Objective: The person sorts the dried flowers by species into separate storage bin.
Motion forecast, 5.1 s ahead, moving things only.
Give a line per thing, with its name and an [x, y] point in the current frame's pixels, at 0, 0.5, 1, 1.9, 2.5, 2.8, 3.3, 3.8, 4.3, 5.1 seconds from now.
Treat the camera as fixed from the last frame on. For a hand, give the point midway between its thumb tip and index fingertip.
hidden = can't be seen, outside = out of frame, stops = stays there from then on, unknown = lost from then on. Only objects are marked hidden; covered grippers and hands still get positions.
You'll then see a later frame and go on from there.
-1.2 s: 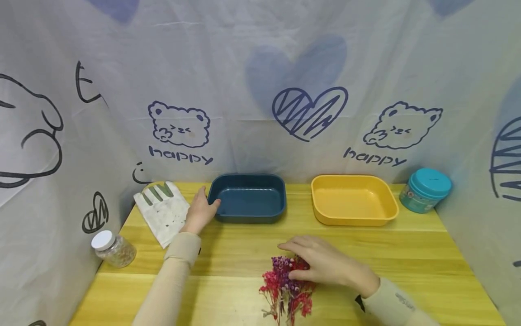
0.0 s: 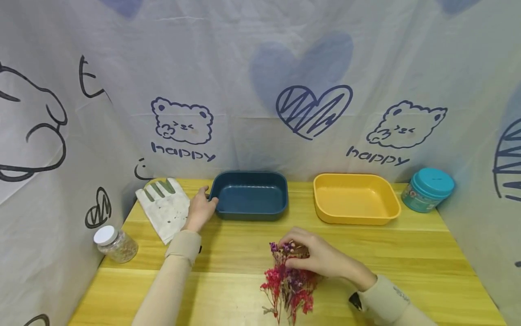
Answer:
purple dried flower sprig: [282, 253] [282, 252] [283, 245] [278, 192] [259, 181] [249, 180] [240, 184] [235, 189] [235, 191] [240, 194]
right hand: [278, 250] [280, 254] [283, 247] [275, 190] [257, 178] [247, 176] [238, 182] [234, 187] [236, 183] [258, 177]

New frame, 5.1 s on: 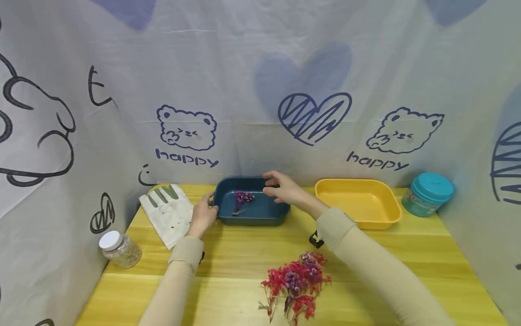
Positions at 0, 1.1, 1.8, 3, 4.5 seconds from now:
right hand: [261, 182] [290, 240] [296, 268] [304, 263] [302, 264]

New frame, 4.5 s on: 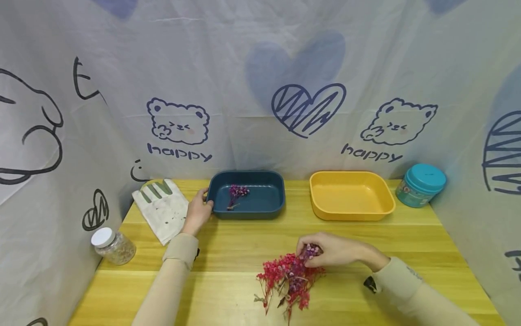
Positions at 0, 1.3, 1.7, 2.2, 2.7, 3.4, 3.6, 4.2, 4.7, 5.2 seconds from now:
purple dried flower sprig: [308, 255] [277, 192] [264, 192] [259, 194] [248, 196] stops
right hand: [297, 257] [275, 181] [262, 181] [256, 184] [246, 187] [246, 183] [250, 180] [265, 191] [276, 216] [283, 255]

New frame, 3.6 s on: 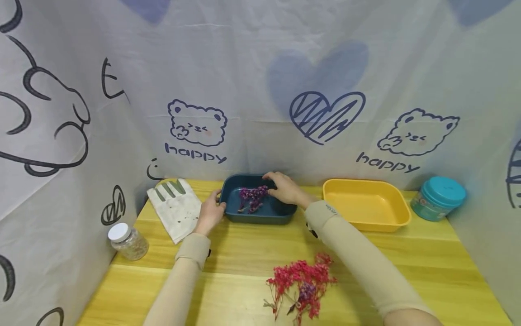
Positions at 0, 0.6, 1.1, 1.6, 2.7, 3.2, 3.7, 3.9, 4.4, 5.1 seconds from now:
purple dried flower sprig: [306, 293] [306, 293] [306, 293] [306, 293] [305, 292] [303, 281] [304, 245] [303, 225] [296, 189] [279, 192]
right hand: [263, 183] [279, 195] [290, 221] [295, 260] [297, 286] [296, 276] [295, 239] [295, 222] [288, 187] [274, 192]

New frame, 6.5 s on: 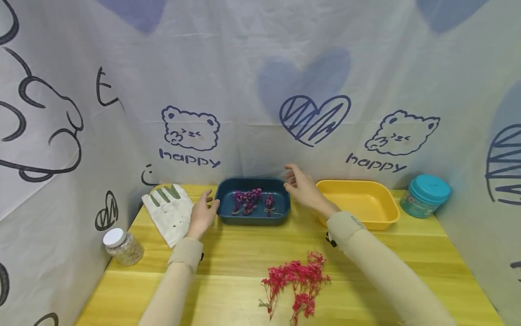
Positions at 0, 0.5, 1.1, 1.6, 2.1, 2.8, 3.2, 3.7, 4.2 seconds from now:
red dried flower sprig: [278, 277] [278, 277] [278, 277] [279, 276] [280, 276] [267, 255] [267, 244] [279, 221] [294, 199]
left hand: [215, 192] [227, 195] [267, 244] [280, 270] [277, 273] [267, 251] [267, 240] [278, 219] [293, 199]
right hand: [282, 175] [339, 169] [376, 186] [382, 201] [382, 206] [379, 205] stops

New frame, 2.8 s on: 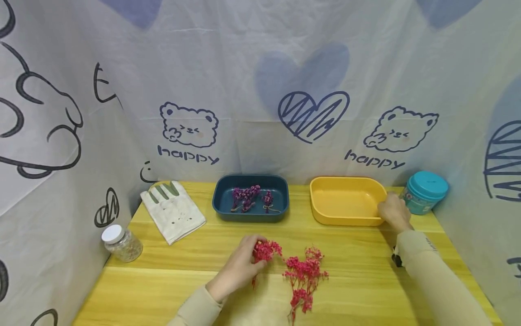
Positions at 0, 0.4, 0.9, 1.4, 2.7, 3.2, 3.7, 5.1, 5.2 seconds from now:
red dried flower sprig: [265, 252] [266, 241] [277, 218] [292, 196] [313, 181] [321, 187] [321, 201] stops
left hand: [265, 248] [265, 236] [277, 216] [292, 196] [311, 182] [317, 188] [317, 187] [299, 246] [300, 252]

